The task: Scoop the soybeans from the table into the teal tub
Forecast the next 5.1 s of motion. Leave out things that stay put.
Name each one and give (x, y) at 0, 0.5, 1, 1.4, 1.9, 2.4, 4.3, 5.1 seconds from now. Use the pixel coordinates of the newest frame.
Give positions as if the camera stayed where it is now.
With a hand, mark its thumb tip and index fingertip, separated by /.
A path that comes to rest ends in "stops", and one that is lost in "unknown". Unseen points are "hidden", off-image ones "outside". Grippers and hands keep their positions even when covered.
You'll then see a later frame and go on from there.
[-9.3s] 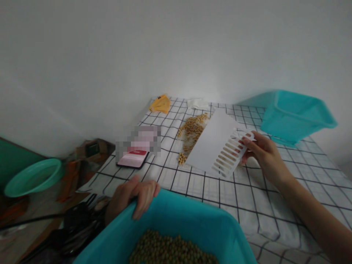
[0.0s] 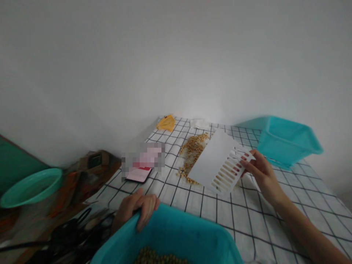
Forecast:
white slotted plastic scraper: (219, 162) (220, 164) (220, 164) (218, 169) (226, 164) (214, 184) (214, 169) (210, 174)
teal tub containing soybeans: hidden (171, 243) (177, 244) (182, 246) (179, 250) (177, 254) (169, 240) (171, 249)
right hand: (242, 160)/(246, 162) (241, 162)/(244, 164) (243, 160)/(246, 164) (240, 164)/(244, 167) (248, 158)/(252, 159) (235, 175)/(237, 175) (235, 165)/(239, 168) (230, 169)/(234, 171)

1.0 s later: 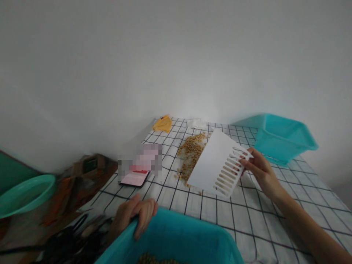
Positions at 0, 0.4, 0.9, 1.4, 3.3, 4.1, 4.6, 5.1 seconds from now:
white slotted plastic scraper: (219, 164) (217, 169) (224, 163) (213, 185) (213, 168) (209, 174) (206, 183) (210, 180)
teal tub containing soybeans: (178, 249) (183, 250) (180, 254) (177, 258) (169, 244) (171, 254) (172, 259) (174, 254)
right hand: (241, 159)/(245, 162) (238, 163)/(242, 165) (246, 156)/(250, 158) (234, 174)/(236, 173) (234, 164)/(237, 166) (229, 168)/(232, 170) (225, 173)/(227, 174) (227, 172)/(231, 172)

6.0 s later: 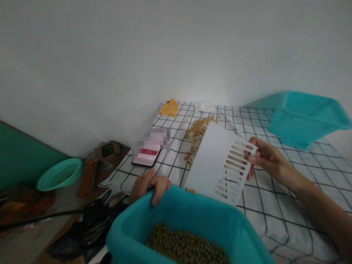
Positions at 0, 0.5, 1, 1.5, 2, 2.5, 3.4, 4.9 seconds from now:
white slotted plastic scraper: (219, 164) (232, 142) (226, 148) (236, 138) (231, 141) (223, 145) (221, 147) (228, 171)
teal tub containing soybeans: (185, 232) (186, 231) (186, 230) (183, 229) (184, 228) (184, 226) (183, 229) (211, 247)
pile of yellow soybeans: (196, 136) (196, 136) (198, 137) (199, 139) (199, 139) (196, 140) (195, 139) (202, 140)
right hand: (247, 157)/(251, 159) (257, 138)/(260, 141) (250, 144)/(253, 147) (258, 136)/(262, 139) (252, 138)/(258, 140) (247, 142)/(252, 145) (248, 145)/(252, 147) (253, 164)/(250, 161)

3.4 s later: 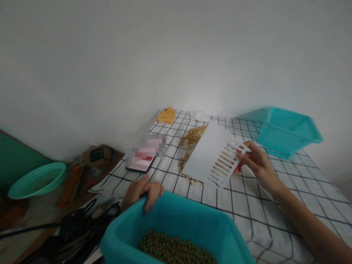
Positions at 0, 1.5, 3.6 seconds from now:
white slotted plastic scraper: (214, 155) (220, 178) (219, 161)
teal tub containing soybeans: (175, 235) (202, 252) (172, 225)
left hand: (152, 175)/(143, 210) (161, 187)/(160, 230) (150, 171)/(136, 203)
right hand: (237, 153)/(241, 156) (242, 171)/(239, 168) (240, 156)/(239, 157)

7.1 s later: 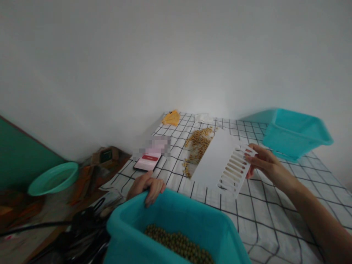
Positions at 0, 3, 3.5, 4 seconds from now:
white slotted plastic scraper: (223, 163) (215, 170) (214, 175) (212, 174)
right hand: (243, 157)/(244, 158) (238, 159)/(238, 162) (235, 164)/(235, 166) (231, 164)/(232, 165)

